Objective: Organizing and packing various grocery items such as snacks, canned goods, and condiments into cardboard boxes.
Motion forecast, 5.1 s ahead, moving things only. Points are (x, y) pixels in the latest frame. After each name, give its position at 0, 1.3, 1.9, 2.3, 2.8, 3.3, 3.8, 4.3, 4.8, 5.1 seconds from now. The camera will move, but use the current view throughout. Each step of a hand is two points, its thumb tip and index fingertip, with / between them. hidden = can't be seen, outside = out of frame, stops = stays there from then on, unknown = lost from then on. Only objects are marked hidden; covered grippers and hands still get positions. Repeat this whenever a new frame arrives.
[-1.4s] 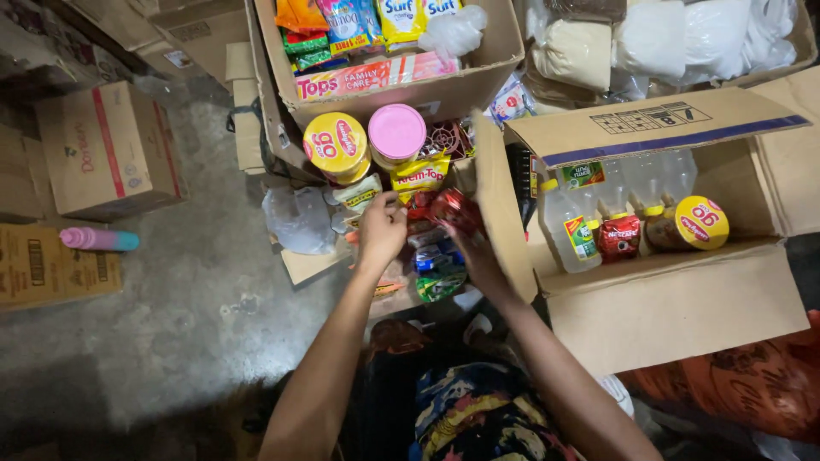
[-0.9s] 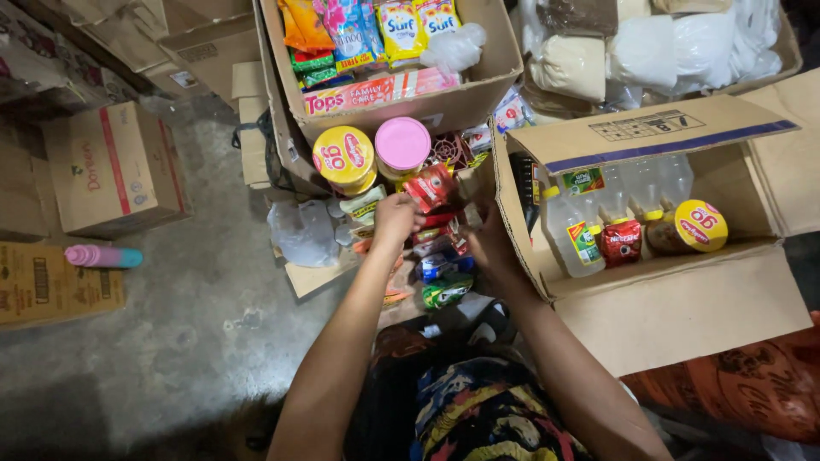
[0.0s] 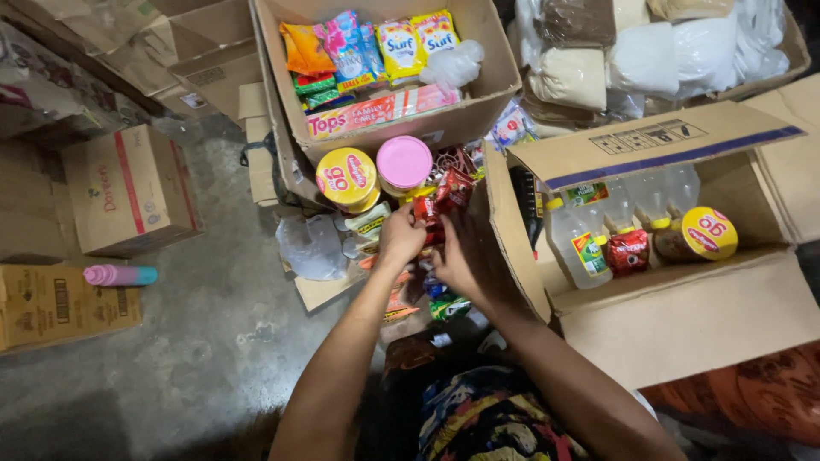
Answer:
red Nescafe coffee pouch: (628, 251) (639, 237) (424, 265) (457, 259) (466, 263) (446, 260) stops
peanut butter jar with yellow lid: (697, 237) (697, 237) (697, 237) (697, 237) (697, 237) (697, 237) (689, 242) (658, 190) (335, 161) (325, 159)
left hand: (420, 222)/(414, 203) (486, 299)/(480, 276) (425, 270)/(430, 265) (460, 266)/(450, 247) (457, 277)/(452, 251) (458, 294)/(454, 274) (457, 297)/(449, 279) (400, 261)/(395, 250) (346, 217)/(328, 190) (344, 216)/(328, 191)
right hand: (432, 257)/(446, 215) (665, 242)/(664, 237) (542, 327)/(538, 307) (571, 321)/(574, 306) (694, 297)/(697, 292) (622, 265)/(625, 252) (678, 243)/(711, 202) (673, 228)/(689, 131) (335, 194)/(335, 133) (331, 199)/(326, 138)

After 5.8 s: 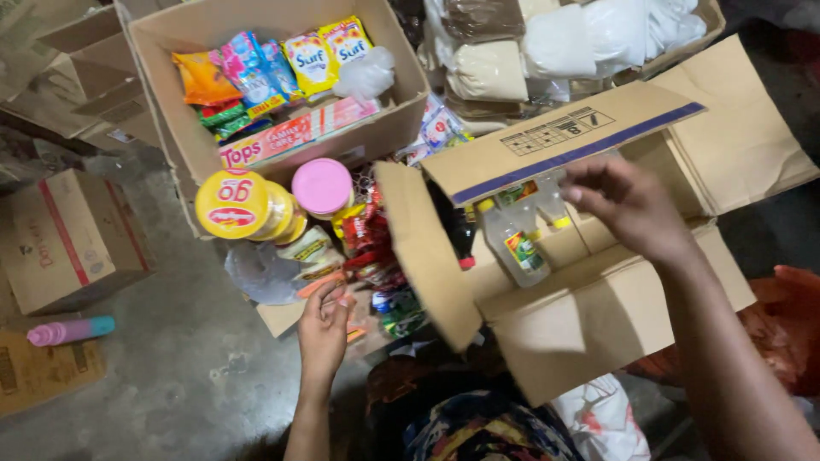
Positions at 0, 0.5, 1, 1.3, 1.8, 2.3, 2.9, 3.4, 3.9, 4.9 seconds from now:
clear vinegar bottle with yellow cap: (572, 189) (572, 189) (572, 189) (572, 189) (572, 189) (575, 185) (775, 123) outside (706, 62) (594, 111)
open cardboard box with blue stripe: (583, 224) (570, 219) (566, 200) (570, 203) (562, 223) (549, 225) (560, 209) stops
left hand: (343, 300)/(334, 281) (382, 320)/(358, 306) (484, 289)/(479, 279) (458, 297)/(429, 268) (526, 283)/(481, 261) (547, 262)/(507, 258) (737, 170)/(725, 116) outside (687, 80)/(674, 68) (714, 35)/(691, 25)
right hand: (568, 196)/(565, 178) (552, 302)/(540, 284) (546, 309)/(529, 284) (550, 312)/(537, 285) (555, 269)/(536, 261) (556, 244)/(542, 234) (769, 143)/(763, 115) outside (694, 69)/(694, 51) (595, 113)/(580, 118)

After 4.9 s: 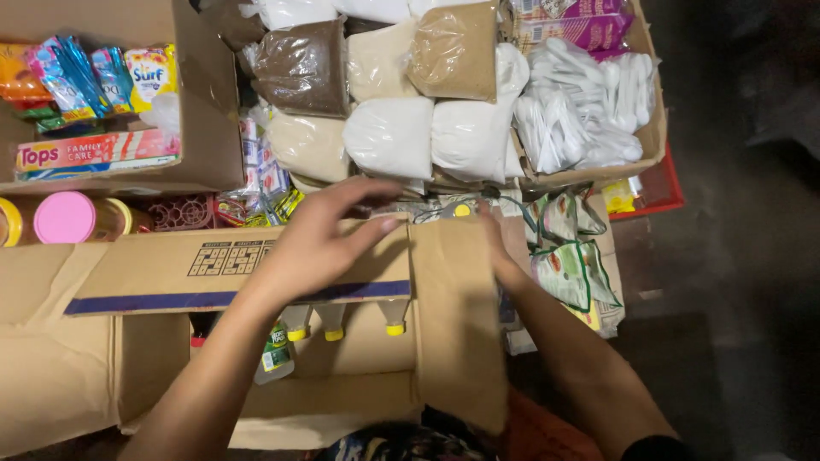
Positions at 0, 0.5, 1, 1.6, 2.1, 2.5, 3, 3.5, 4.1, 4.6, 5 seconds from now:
clear vinegar bottle with yellow cap: (272, 352) (272, 340) (293, 334) (254, 351) (227, 372) (481, 268) (504, 178) (501, 198) stops
clear vinegar bottle with yellow cap: (332, 319) (332, 319) (332, 294) (298, 294) (387, 354) (627, 294) (566, 231) (533, 215) (523, 205) stops
clear vinegar bottle with yellow cap: (459, 211) hidden hidden hidden hidden hidden (499, 205) stops
left hand: (392, 227)/(396, 197) (263, 334)/(245, 321) (280, 324)/(264, 318) (214, 354)/(207, 339) (166, 420)/(177, 367) (471, 289)/(478, 234) (505, 177)/(509, 152) (504, 199)/(508, 179) (497, 204)/(499, 199) (490, 208)/(492, 204) (473, 224)/(468, 209)
right hand: (471, 212)/(462, 210) (576, 292)/(585, 289) (289, 348)/(316, 343) (295, 331)/(315, 318) (400, 407)/(412, 362) (684, 335)/(720, 285) (585, 236)/(592, 210) (543, 217)/(544, 198) (530, 208)/(529, 192) (529, 205)/(528, 187) (532, 212)/(545, 188)

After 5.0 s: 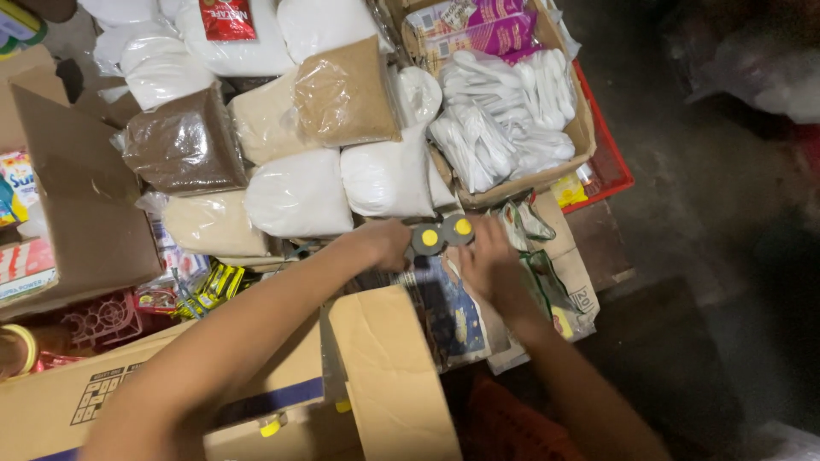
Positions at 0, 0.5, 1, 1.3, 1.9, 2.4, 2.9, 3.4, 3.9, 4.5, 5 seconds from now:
clear vinegar bottle with yellow cap: (269, 424) (269, 424) (269, 424) (269, 424) (269, 424) (264, 403) (276, 394) (230, 449) outside (328, 239) (383, 274)
clear vinegar bottle with yellow cap: (427, 239) (400, 263) hidden hidden hidden hidden hidden (412, 256) stops
open cardboard box with blue stripe: (211, 403) (211, 403) (211, 403) (211, 403) (211, 403) (211, 403) (211, 403) (211, 403) outside (208, 441) (200, 434)
left hand: (403, 269)/(398, 252) (339, 297)/(336, 269) (302, 340)/(306, 282) (303, 347)/(319, 294) (267, 339)/(271, 310) (289, 405)/(279, 402) (300, 406)/(234, 406) outside outside (299, 240)/(299, 201) (370, 272)/(390, 252)
right hand: (460, 247)/(468, 221) (411, 277)/(402, 250) (395, 273)/(404, 266) (402, 274)/(407, 268) (402, 267)/(404, 259) (399, 284)/(399, 272) (421, 290)/(419, 283) (399, 328)/(391, 289) (356, 434)/(350, 362) (385, 414)/(391, 350) (370, 458)/(367, 383)

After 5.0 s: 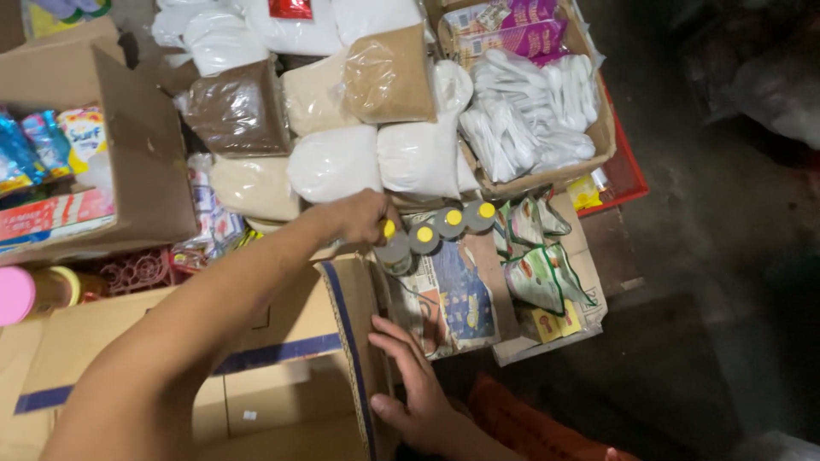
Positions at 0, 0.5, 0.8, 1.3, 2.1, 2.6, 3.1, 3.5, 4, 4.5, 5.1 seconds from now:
clear vinegar bottle with yellow cap: hidden hidden hidden hidden (364, 327) (337, 350) (301, 377) (292, 412) (536, 321) (497, 255) (489, 250)
open cardboard box with blue stripe: (211, 378) (217, 370) (218, 374) (210, 373) (215, 402) stops
left hand: (380, 243)/(400, 226) (384, 236)/(394, 232) (387, 238)/(397, 235) (375, 245)/(391, 232) (352, 372)/(374, 348) (322, 367)/(337, 344) (300, 373)/(312, 342) (274, 439)/(294, 395) (538, 345)/(562, 288) (508, 250)/(507, 236) (498, 252)/(497, 241)
right hand: (373, 398)/(373, 335) (375, 391)/(375, 334) (377, 388)/(377, 332) (374, 384)/(374, 326) (490, 356)/(488, 343) outside/(483, 451) (288, 404)/(271, 372) (287, 429)/(292, 382) (534, 343)/(547, 298) (513, 258)/(510, 233) (493, 251)/(490, 232)

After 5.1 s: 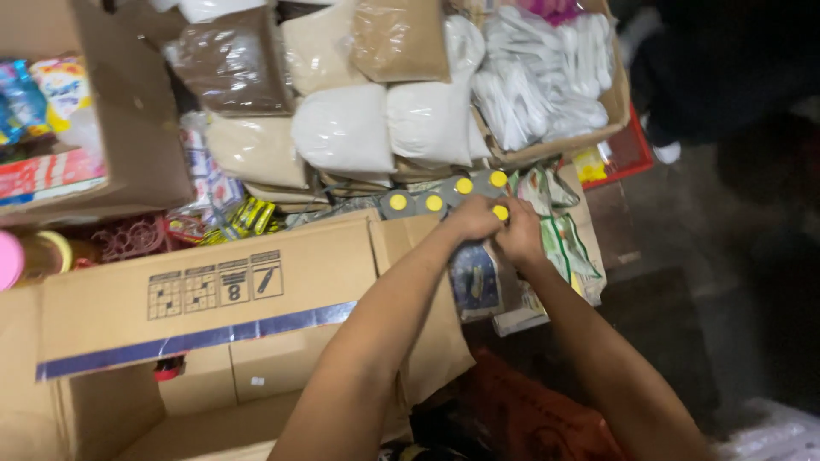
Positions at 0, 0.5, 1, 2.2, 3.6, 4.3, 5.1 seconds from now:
clear vinegar bottle with yellow cap: (493, 220) hidden hidden hidden (478, 231) (478, 231) hidden
dark sauce bottle with red cap: (168, 368) (168, 368) (168, 368) (164, 361) (499, 267) (514, 253) hidden
left hand: (502, 222)/(501, 211) (537, 206)/(555, 181) (169, 413)/(202, 378) (103, 414)/(108, 373) (540, 308)/(535, 282) (512, 345)/(524, 319) outside
right hand: (498, 221)/(496, 202) (503, 216)/(514, 199) (412, 311)/(420, 304) (152, 389)/(144, 360) (509, 273)/(516, 257) (514, 268)/(514, 257) (536, 334)/(547, 321)

